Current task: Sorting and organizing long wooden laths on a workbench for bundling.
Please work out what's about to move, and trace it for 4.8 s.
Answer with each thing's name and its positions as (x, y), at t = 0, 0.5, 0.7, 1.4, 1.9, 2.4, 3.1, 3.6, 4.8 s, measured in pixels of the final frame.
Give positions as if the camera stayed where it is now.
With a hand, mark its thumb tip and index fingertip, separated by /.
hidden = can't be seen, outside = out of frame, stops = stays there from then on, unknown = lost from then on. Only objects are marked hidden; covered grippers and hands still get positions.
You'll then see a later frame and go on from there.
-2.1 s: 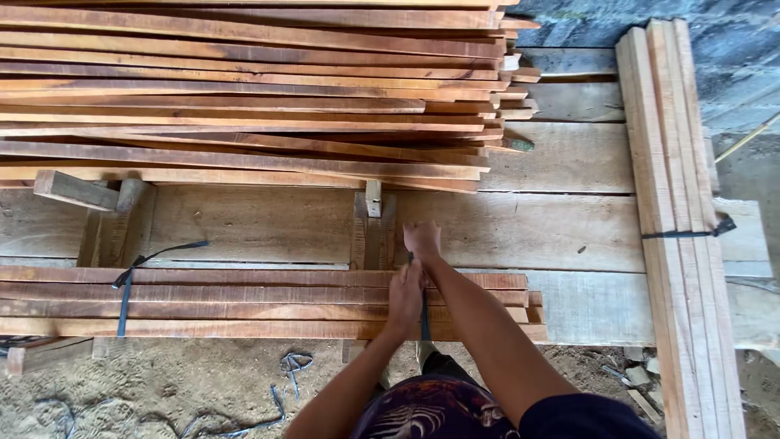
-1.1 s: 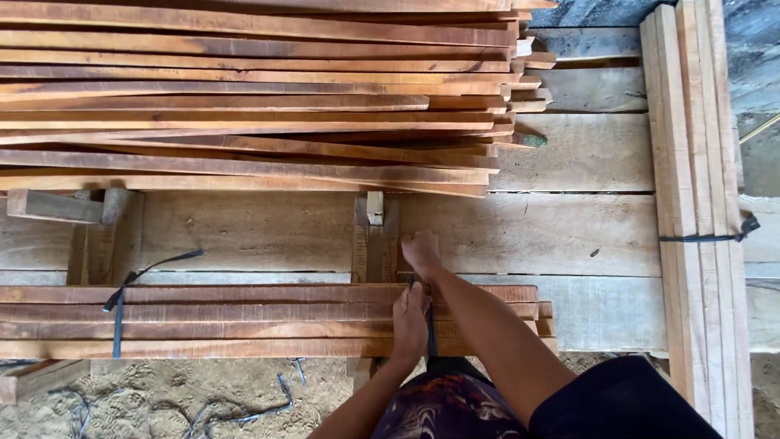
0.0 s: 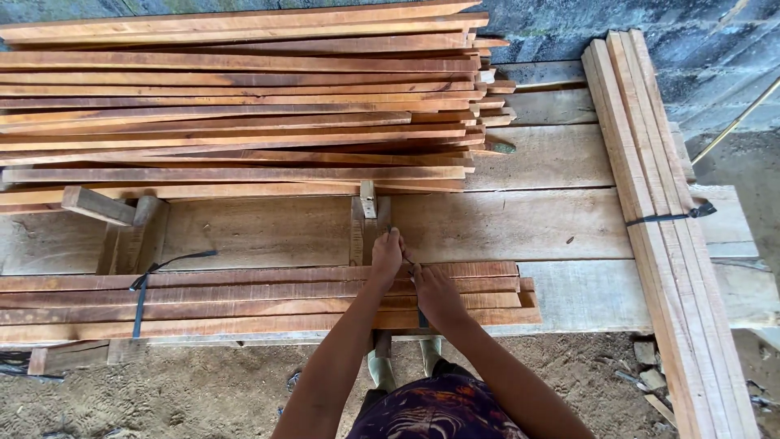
black tying strap: (414, 278) (414, 278) (414, 280) (420, 295) stops
left hand: (393, 229)/(405, 247) (412, 252)/(412, 269) (413, 249)/(414, 258) (419, 266)/(415, 260) (423, 264)/(418, 261) (419, 263)/(420, 263) (418, 272)/(416, 261) (415, 270)/(409, 263) (409, 259)/(399, 262)
right hand: (415, 281)/(415, 267) (419, 289)/(418, 266) (417, 288)/(416, 264) (425, 236)/(418, 239) (413, 233)/(415, 218) (423, 271)/(419, 262) (423, 268)/(419, 253) (422, 267)/(419, 256) (420, 258)/(417, 258)

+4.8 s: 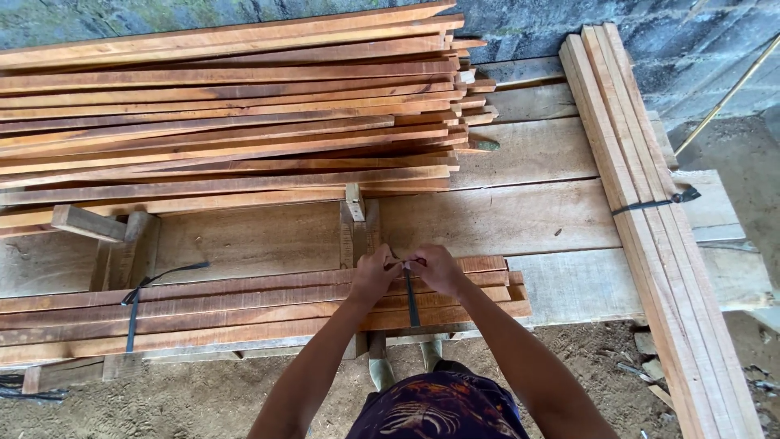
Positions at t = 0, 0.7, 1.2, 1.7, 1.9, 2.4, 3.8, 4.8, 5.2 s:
tied bundle of reddish wooden laths: (219, 312) (219, 312) (219, 312) (219, 312) (219, 312) (219, 312) (222, 299) (229, 298) (247, 309)
left hand: (399, 261)/(388, 264) (399, 267)/(397, 265) (406, 266)/(401, 265) (401, 265)/(395, 272) (406, 273)/(399, 281) (406, 270)/(399, 283) (320, 263)/(314, 263) (294, 286)/(287, 258) (193, 308)/(187, 280)
right hand: (408, 259)/(406, 259) (404, 261)/(403, 261) (406, 260)/(405, 258) (396, 241)/(402, 244) (402, 237)/(403, 237) (398, 236)/(402, 241) (413, 263)/(431, 254) (385, 251)/(406, 235) (315, 284)/(334, 267)

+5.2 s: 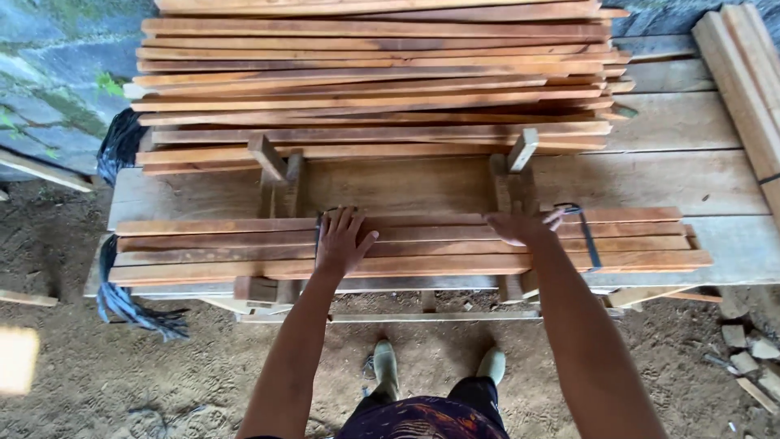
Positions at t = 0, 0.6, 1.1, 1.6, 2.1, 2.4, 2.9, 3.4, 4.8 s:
tied bundle of reddish wooden laths: (402, 248) (396, 243) (387, 240) (386, 212) (395, 192) (389, 199) (389, 194) (387, 183) (391, 176)
left hand: (377, 235)/(364, 212) (377, 265)/(357, 223) (342, 268)/(364, 232) (344, 241)/(358, 198) (363, 212)/(352, 169) (397, 217)/(398, 177) (346, 215)/(343, 176) (350, 202)/(348, 163) (259, 197)/(233, 158)
right hand: (484, 222)/(490, 212) (432, 251)/(448, 215) (445, 267)/(435, 225) (444, 234)/(440, 193) (436, 209)/(444, 166) (403, 211)/(405, 174) (433, 210)/(444, 171) (433, 198)/(442, 158) (391, 192)/(400, 153)

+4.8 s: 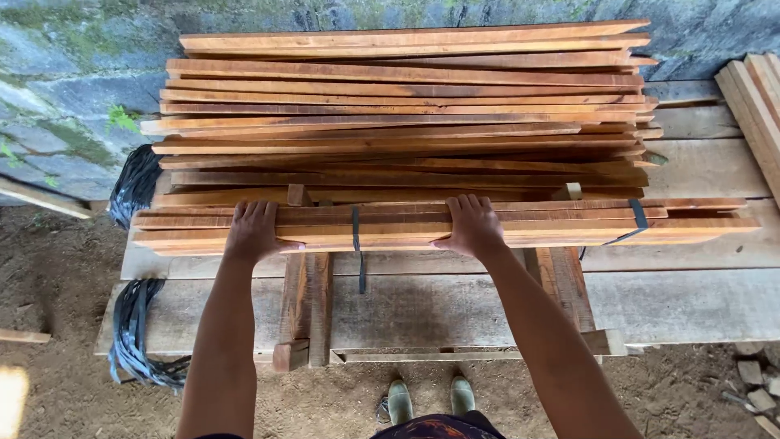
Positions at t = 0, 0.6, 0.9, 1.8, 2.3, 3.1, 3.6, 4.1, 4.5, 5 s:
tied bundle of reddish wooden laths: (436, 226) (439, 225) (438, 224) (441, 225) (431, 224) (437, 225) (444, 225) (452, 223) (444, 228) (449, 247)
left hand: (299, 247)/(275, 206) (297, 234)/(279, 210) (302, 243)/(285, 200) (432, 245)/(430, 201) (429, 247)/(422, 201) (427, 248)/(416, 202) (437, 247)/(427, 200) (414, 245)/(400, 205) (411, 247)/(397, 209) (412, 267)/(397, 227)
right hand: (438, 244)/(449, 204) (438, 247)/(458, 206) (429, 241)/(456, 206) (509, 243)/(514, 191) (620, 246)/(638, 209) (622, 242)/(634, 199) (527, 254)/(528, 196) (477, 242)/(494, 199) (481, 248)/(491, 207) (482, 268)/(492, 230)

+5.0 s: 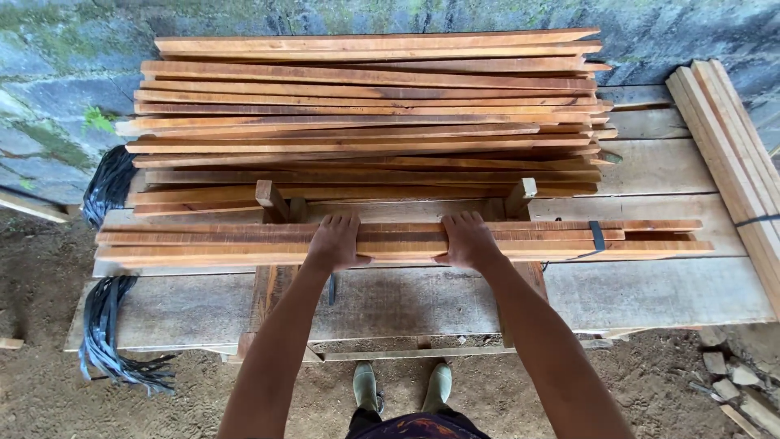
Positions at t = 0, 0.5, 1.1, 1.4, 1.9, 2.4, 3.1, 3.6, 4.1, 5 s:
tied bundle of reddish wooden laths: (405, 243) (407, 271) (400, 238) (397, 241) stops
left hand: (369, 263)/(354, 225) (375, 289)/(355, 251) (367, 228)/(363, 209) (366, 231)/(362, 211) (381, 258)/(368, 227) (375, 243)/(373, 219) (308, 241)/(306, 222) (301, 246)/(298, 224) (376, 285)/(373, 231) (356, 273)/(388, 230)
right hand: (436, 262)/(445, 225) (434, 286)/(448, 249) (427, 236)/(444, 207) (425, 241)/(443, 209) (423, 253)/(442, 215) (422, 238)/(436, 213) (471, 236)/(478, 211) (472, 238)/(480, 213) (443, 277)/(434, 238) (461, 265)/(439, 223)

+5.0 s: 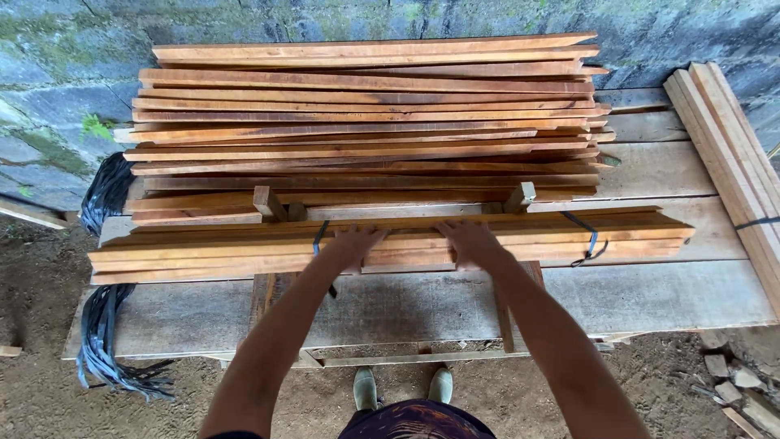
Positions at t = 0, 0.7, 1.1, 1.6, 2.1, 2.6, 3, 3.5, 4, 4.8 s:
tied bundle of reddish wooden laths: (396, 244) (386, 224) (392, 223) (395, 223) (384, 222) stops
left hand: (357, 273)/(388, 230) (359, 243)/(375, 203) (378, 245)/(379, 202) (377, 244)/(378, 206) (407, 222)/(418, 199) (428, 246)/(413, 204) (433, 243)/(426, 202) (512, 233)/(487, 200) (514, 232)/(490, 201) (486, 236)/(496, 194)
right hand: (461, 265)/(439, 224) (460, 239)/(457, 202) (456, 243)/(457, 200) (456, 242)/(458, 203) (452, 243)/(453, 198) (443, 239)/(457, 202) (486, 241)/(485, 196) (579, 240)/(593, 188) (576, 229)/(583, 198) (557, 184)/(555, 171)

